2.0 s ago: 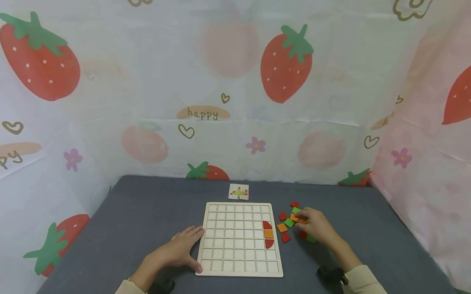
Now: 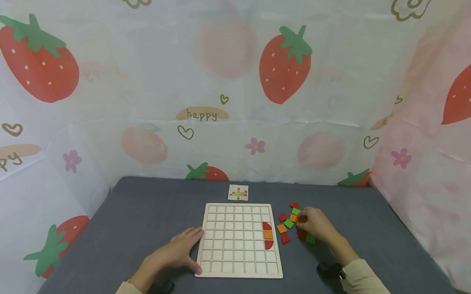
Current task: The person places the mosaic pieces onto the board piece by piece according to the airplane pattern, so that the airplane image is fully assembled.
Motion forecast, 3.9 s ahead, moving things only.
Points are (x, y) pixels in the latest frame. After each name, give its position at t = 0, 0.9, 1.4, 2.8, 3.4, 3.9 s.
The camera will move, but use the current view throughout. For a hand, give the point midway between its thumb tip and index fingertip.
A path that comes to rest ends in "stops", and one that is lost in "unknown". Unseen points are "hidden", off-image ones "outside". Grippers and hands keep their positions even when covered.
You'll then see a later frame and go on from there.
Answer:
orange square tile: (300, 221) (296, 220) (290, 220) (273, 223) (262, 228) (259, 232)
right hand: (290, 219) (284, 217) (281, 217) (264, 220) (254, 225) (250, 229)

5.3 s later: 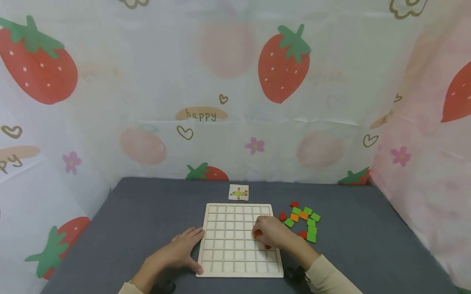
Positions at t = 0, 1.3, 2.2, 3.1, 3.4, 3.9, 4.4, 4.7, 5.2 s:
right hand: (250, 230) (278, 211) (290, 210) (293, 214) (292, 213) (292, 212) (291, 214) stops

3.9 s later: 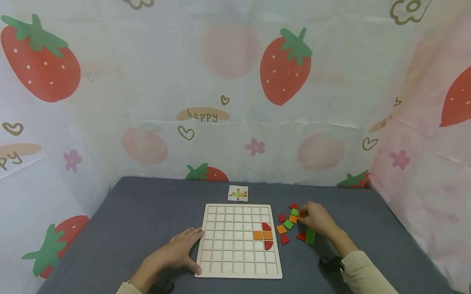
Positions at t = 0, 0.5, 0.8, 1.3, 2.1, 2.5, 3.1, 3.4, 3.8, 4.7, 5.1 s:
orange square tile: (302, 216) (300, 217) (300, 217) (298, 218) (287, 223) (280, 227) (268, 235) (264, 240) (261, 242) stops
right hand: (291, 214) (291, 215) (290, 215) (287, 216) (278, 219) (271, 224) (261, 230) (255, 235) (252, 238) stops

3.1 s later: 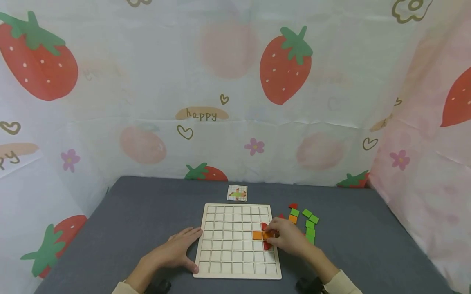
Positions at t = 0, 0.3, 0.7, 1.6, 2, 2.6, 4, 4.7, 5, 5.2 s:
orange square tile: (268, 235) (263, 240) (260, 242) stops
right hand: (260, 230) (255, 235) (251, 238) (251, 240) (252, 238) (270, 229) (303, 215) stops

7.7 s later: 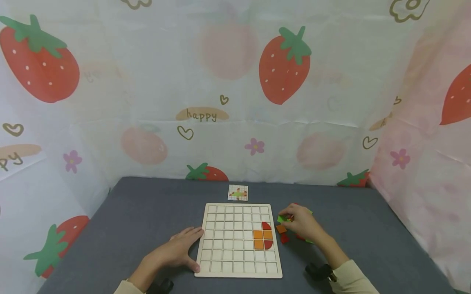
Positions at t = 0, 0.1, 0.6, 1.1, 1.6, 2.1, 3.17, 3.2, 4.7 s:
green square tile: (281, 219) (279, 220) (266, 224) (256, 228) (250, 232) stops
right hand: (274, 215) (272, 215) (260, 219) (251, 223) (244, 227) (242, 229) (254, 218) (256, 218) (294, 204)

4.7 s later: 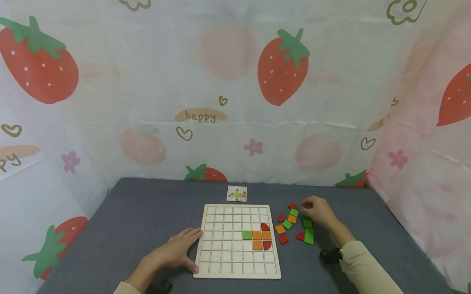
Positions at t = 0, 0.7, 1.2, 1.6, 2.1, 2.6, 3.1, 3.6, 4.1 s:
green square tile: (304, 212) (305, 213) (305, 212) (305, 212) (305, 212) (306, 212) (303, 212) (285, 220) (268, 229)
right hand: (293, 204) (295, 208) (295, 208) (295, 208) (295, 208) (296, 208) (294, 208) (276, 216) (260, 225)

